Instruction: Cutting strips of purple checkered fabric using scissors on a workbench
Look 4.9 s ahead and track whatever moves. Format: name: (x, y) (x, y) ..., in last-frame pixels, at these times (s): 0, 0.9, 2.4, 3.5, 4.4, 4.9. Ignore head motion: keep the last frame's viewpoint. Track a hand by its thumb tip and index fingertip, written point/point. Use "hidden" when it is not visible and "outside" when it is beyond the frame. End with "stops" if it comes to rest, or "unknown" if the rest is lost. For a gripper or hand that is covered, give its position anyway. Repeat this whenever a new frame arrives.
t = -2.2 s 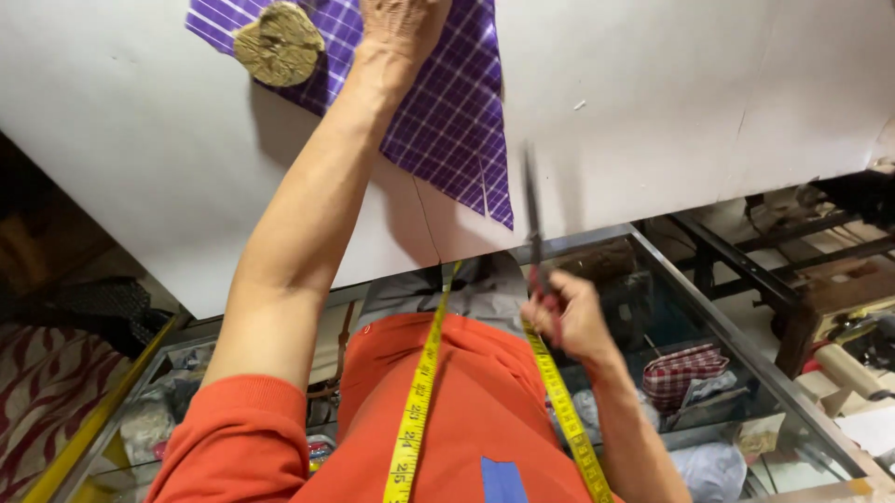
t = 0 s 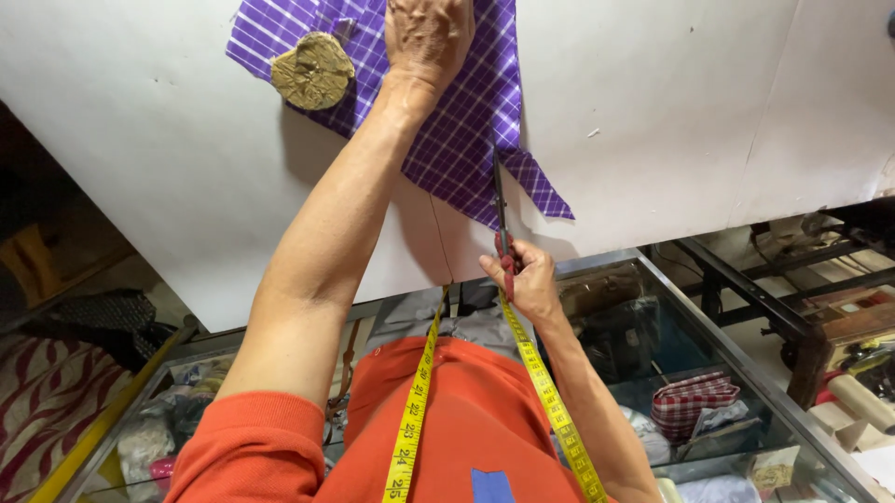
red-handled scissors: (503, 235) (500, 211) (492, 155) (487, 98) (488, 48) (490, 13)
left hand: outside/(455, 18) outside outside outside outside outside
right hand: (478, 253)/(501, 264) (476, 240)/(494, 244) (462, 187)/(496, 204) (457, 132)/(497, 152) (457, 86)/(493, 101) (461, 65)/(500, 79)

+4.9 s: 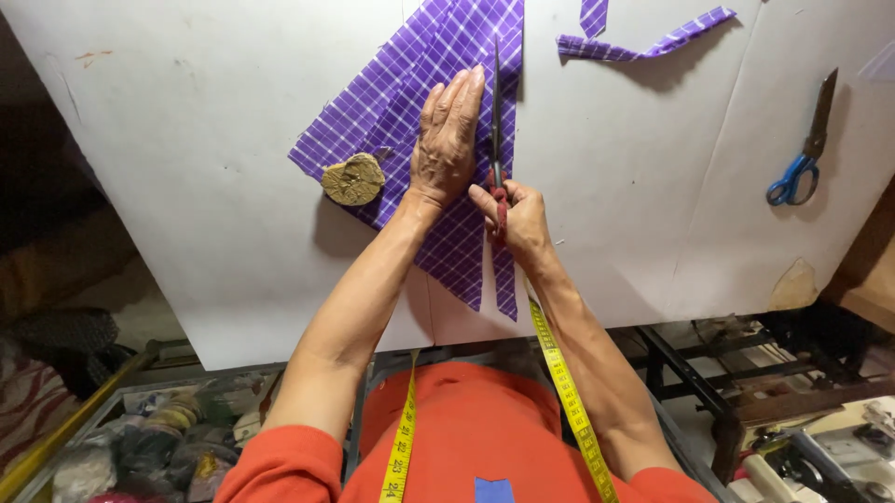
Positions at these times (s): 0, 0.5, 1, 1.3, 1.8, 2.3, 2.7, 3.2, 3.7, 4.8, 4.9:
red-handled scissors: (496, 158) (499, 143) (498, 117) (499, 108) (501, 82) (583, 107) (662, 261) (645, 314) (518, 357) (476, 366) (472, 361)
large purple checkered fabric piece: (408, 140) (408, 140) (408, 140) (408, 140) (408, 140) (408, 140) (408, 140) (408, 140) (408, 140) (410, 186) (410, 186)
short purple fabric scrap: (646, 53) (646, 53) (646, 53) (646, 53) (646, 53) (646, 53) (711, 149) (695, 292) stops
left hand: (453, 118)/(476, 81) (454, 117)/(475, 82) (466, 119)/(473, 81) (474, 115)/(473, 79) (468, 110)/(476, 75) (487, 117)/(496, 86) (512, 158)/(523, 142) (538, 102)/(544, 100) (415, 299)/(414, 289) (447, 281)/(451, 293) (448, 280)/(453, 293)
right hand: (471, 188)/(498, 202) (472, 170)/(496, 181) (474, 145)/(493, 157) (475, 137)/(497, 155) (471, 108)/(492, 137) (550, 138)/(564, 161) (636, 276)/(626, 303) (612, 349)/(621, 365) (503, 403)/(519, 403) (460, 411)/(474, 415) (455, 401)/(464, 405)

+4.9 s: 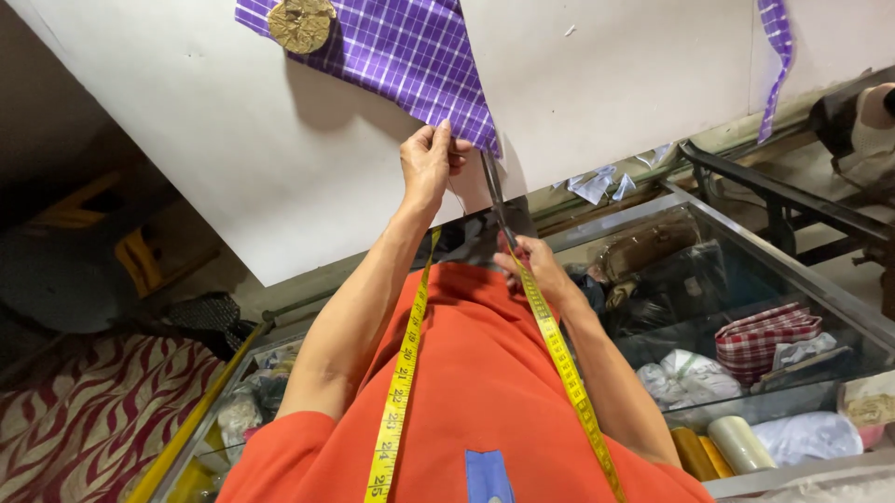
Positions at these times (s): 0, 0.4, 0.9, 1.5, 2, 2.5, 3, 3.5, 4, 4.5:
red-handled scissors: (501, 214) (504, 210) (506, 218) (501, 210) (493, 194) (496, 197) (498, 198) (494, 189) (491, 178) (489, 161)
large purple checkered fabric piece: (399, 53) (399, 49) (401, 51) (406, 54) (408, 55) (410, 56) (413, 58) (411, 49) (404, 42) (401, 34)
left hand: (445, 122)/(457, 138) (457, 131)/(467, 145) (464, 121)/(460, 138) (470, 133)/(469, 146) (470, 136)/(471, 148) (471, 135)/(470, 146) (465, 133)/(467, 143) (465, 132)/(466, 143) (464, 132)/(467, 141) (443, 117)/(446, 133)
right hand: (490, 260)/(505, 265) (487, 254)/(501, 257) (503, 275)/(525, 273) (489, 259)/(506, 263) (483, 242)/(501, 246) (482, 242)/(499, 245) (489, 240)/(510, 247) (481, 229)/(505, 237) (474, 218)/(499, 227) (471, 203)/(497, 210)

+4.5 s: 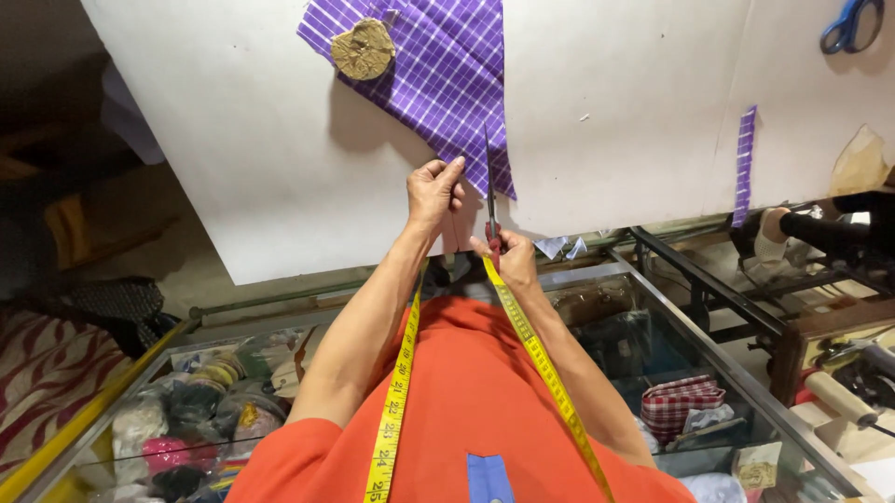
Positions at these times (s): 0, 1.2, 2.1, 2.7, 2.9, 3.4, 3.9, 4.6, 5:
red-handled scissors: (491, 207) (488, 181) (485, 144) (483, 123) (484, 122) (483, 100) (485, 74) (483, 38) (482, 21)
large purple checkered fabric piece: (434, 77) (427, 47) (426, 36) (424, 35) stops
right hand: (468, 241)/(489, 252) (461, 215)/(482, 232) (464, 176)/(479, 193) (457, 155)/(477, 174) (458, 157)/(479, 174) (452, 136)/(477, 159) (459, 114)/(483, 134) (453, 79)/(475, 99) (455, 67)/(481, 92)

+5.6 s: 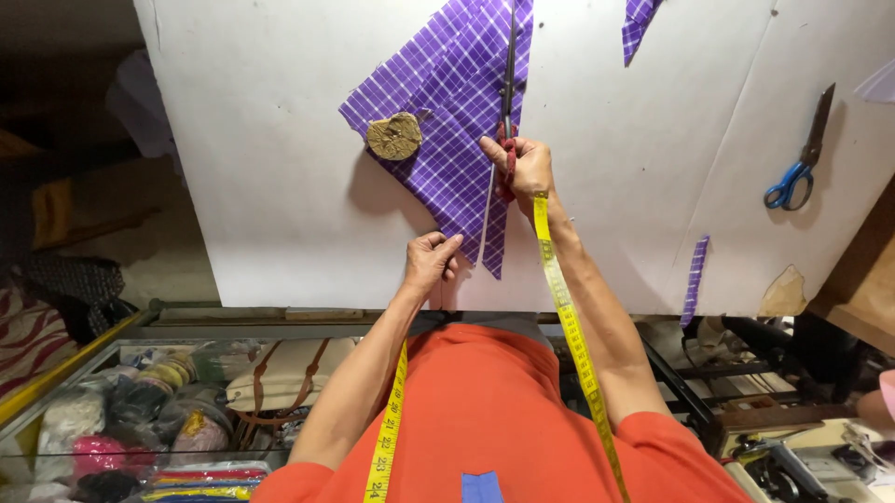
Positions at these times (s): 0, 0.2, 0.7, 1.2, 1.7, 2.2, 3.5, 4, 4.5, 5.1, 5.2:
red-handled scissors: (508, 109) (510, 96) (509, 75) (551, 65) (591, 192) (493, 325) (462, 295) (462, 290) (465, 284) (465, 275) (465, 269)
large purple checkered fabric piece: (447, 119) (448, 118) (447, 117) (444, 118) (440, 148) (442, 162) (443, 162) (443, 161) (443, 156) stops
long purple checkered strip: hidden hidden hidden (511, 138) (552, 164) (547, 212) stops
right hand: (477, 140)/(497, 165) (480, 120)/(496, 149) (479, 93)/(496, 123) (523, 84)/(535, 113) (562, 219)/(576, 238) (481, 364)/(492, 367) (438, 319)/(451, 331) (440, 315)/(458, 329) (444, 311)/(461, 326) (441, 301)/(457, 316) (441, 295)/(457, 311)

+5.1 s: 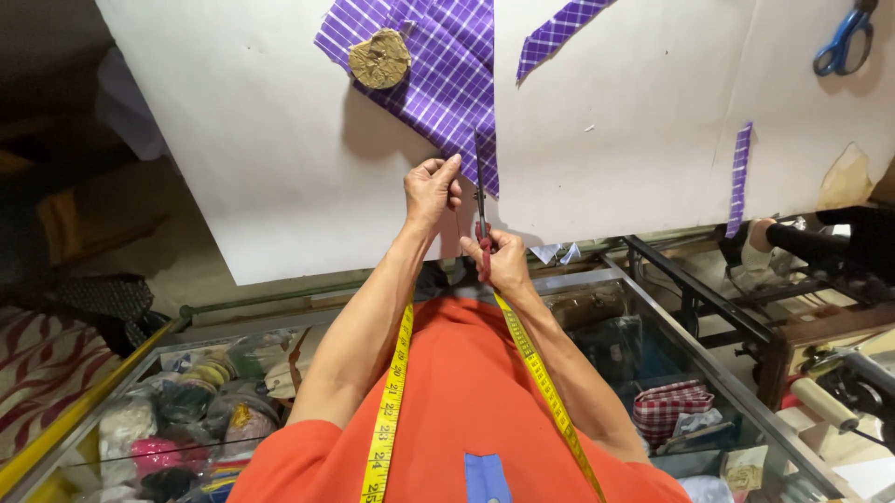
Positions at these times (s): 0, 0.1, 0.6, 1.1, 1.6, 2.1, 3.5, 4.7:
red-handled scissors: (481, 210) (479, 202) (479, 192) (479, 177) (476, 155) (477, 136) (476, 64) (479, 19)
large purple checkered fabric piece: (436, 73) (436, 72) (435, 71) (434, 67) (433, 65) (432, 60) (424, 50) (425, 45)
right hand: (459, 241)/(479, 255) (458, 235)/(478, 249) (456, 221)/(475, 237) (453, 206)/(474, 223) (451, 190)/(471, 210) (451, 174)/(471, 191) (452, 100)/(476, 123) (453, 61)/(481, 86)

